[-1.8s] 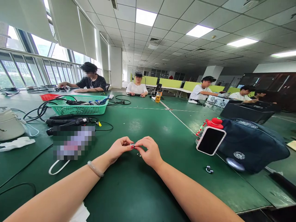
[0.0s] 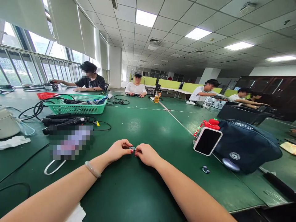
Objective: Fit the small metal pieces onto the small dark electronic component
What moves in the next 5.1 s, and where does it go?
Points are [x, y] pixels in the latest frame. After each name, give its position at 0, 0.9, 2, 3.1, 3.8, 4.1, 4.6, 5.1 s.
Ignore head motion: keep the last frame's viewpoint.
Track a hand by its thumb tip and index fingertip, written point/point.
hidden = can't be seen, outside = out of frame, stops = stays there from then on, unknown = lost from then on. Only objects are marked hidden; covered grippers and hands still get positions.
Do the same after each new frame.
left hand: [134, 152]/[132, 148] [134, 152]/[132, 147] [134, 154]/[133, 148] [134, 149]/[136, 146] [104, 139]/[109, 137] [100, 139]/[103, 139] [100, 138]/[103, 137] [106, 143]/[109, 142]
right hand: [136, 154]/[136, 155] [140, 155]/[139, 154] [137, 148]/[137, 151] [132, 151]/[135, 151] [134, 149]/[136, 153] [135, 149]/[136, 153] stops

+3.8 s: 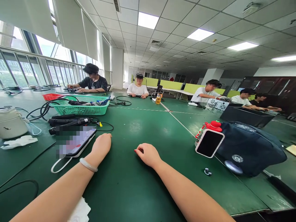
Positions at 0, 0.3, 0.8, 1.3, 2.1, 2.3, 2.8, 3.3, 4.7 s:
small dark electronic component: hidden hidden hidden hidden hidden [129, 142] [132, 149] stops
left hand: [108, 139]/[112, 138] [103, 139]/[107, 139] [104, 139]/[107, 138] [109, 143]/[112, 143] [131, 138]/[129, 141] [133, 143]/[134, 142] [134, 148]/[136, 147] stops
right hand: [136, 149]/[139, 153] [137, 150]/[138, 154] [138, 151]/[138, 154] [138, 151]/[137, 155] [131, 157]/[133, 150] [134, 155]/[133, 154] [138, 156]/[137, 155] [140, 152]/[136, 153] [141, 150]/[138, 149]

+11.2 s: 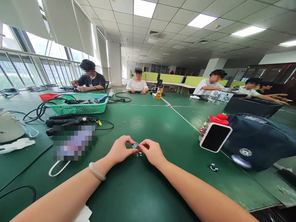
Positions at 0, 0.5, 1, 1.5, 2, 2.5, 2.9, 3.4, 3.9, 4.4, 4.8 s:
right hand: [140, 146]/[139, 148] [141, 145]/[140, 147] [141, 145]/[140, 148] [140, 146]/[138, 147] [143, 146]/[139, 142] [142, 152]/[142, 154] [141, 151]/[142, 152] [142, 152]/[142, 152] [143, 150]/[141, 153] stops

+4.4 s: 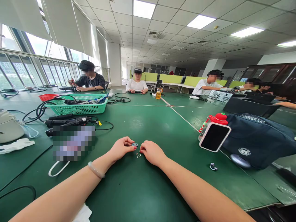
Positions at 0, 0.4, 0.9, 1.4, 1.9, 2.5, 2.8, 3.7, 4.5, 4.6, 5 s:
left hand: [137, 148]/[134, 145] [137, 148]/[134, 145] [137, 149]/[134, 145] [138, 154]/[134, 149] [137, 155]/[134, 149] [137, 149]/[133, 145] stops
right hand: [141, 150]/[141, 152] [142, 149]/[141, 152] [142, 148]/[141, 150] [140, 147]/[137, 149] [138, 149]/[137, 151] [138, 152]/[137, 153] [136, 156]/[136, 154] [138, 157]/[139, 157] [134, 158]/[131, 160] [135, 157]/[132, 159] [141, 152]/[138, 153]

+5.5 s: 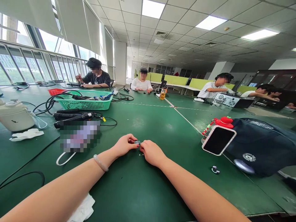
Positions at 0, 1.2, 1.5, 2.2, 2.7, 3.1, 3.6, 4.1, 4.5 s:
right hand: [142, 149]/[142, 152] [143, 145]/[141, 148] [142, 145]/[141, 146] [142, 153]/[142, 155] [146, 145]/[141, 147] [147, 151]/[144, 152] [146, 149]/[145, 152] [141, 144]/[140, 146] [142, 143]/[139, 145]

